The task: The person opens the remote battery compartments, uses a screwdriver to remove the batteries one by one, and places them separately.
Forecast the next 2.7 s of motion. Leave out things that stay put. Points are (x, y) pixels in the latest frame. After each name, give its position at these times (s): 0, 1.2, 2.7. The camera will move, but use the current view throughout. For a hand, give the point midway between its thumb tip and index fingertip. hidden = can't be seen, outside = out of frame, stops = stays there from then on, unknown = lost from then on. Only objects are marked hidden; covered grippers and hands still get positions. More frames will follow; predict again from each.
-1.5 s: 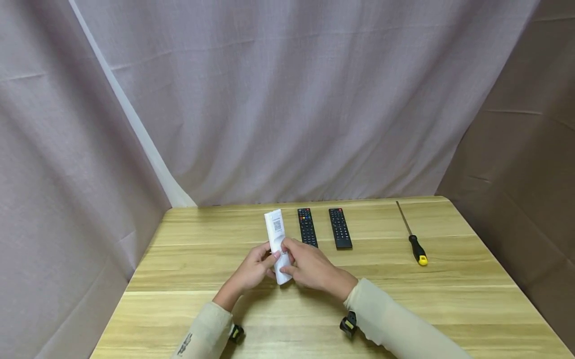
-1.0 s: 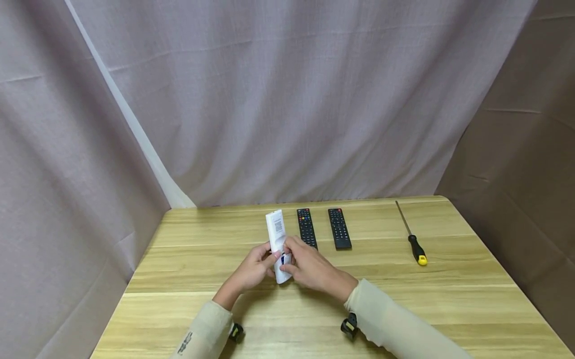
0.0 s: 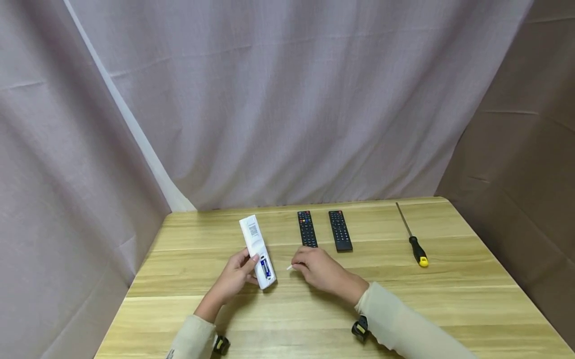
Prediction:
white battery cover: (291, 267) (273, 256) (273, 247)
right hand: (301, 266) (286, 262) (287, 255)

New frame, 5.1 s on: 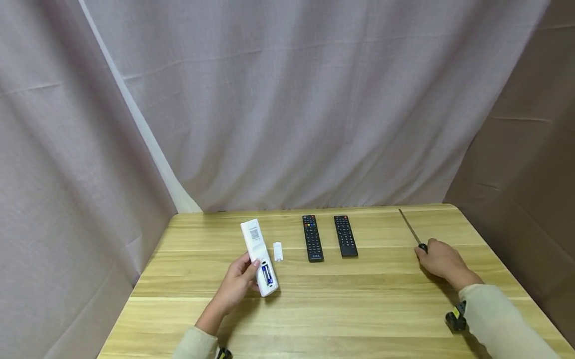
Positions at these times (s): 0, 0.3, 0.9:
black and yellow screwdriver: (420, 243) (415, 241) (353, 247)
right hand: (432, 248) (426, 246) (368, 255)

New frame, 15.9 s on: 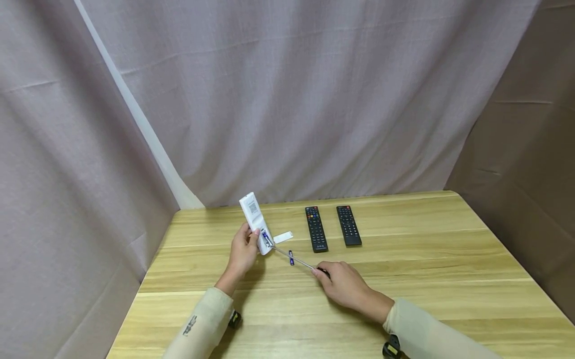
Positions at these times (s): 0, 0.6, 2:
black and yellow screwdriver: (314, 268) (314, 268) (331, 262)
blue battery: (267, 239) (298, 241) (298, 241)
right hand: (323, 272) (323, 271) (340, 266)

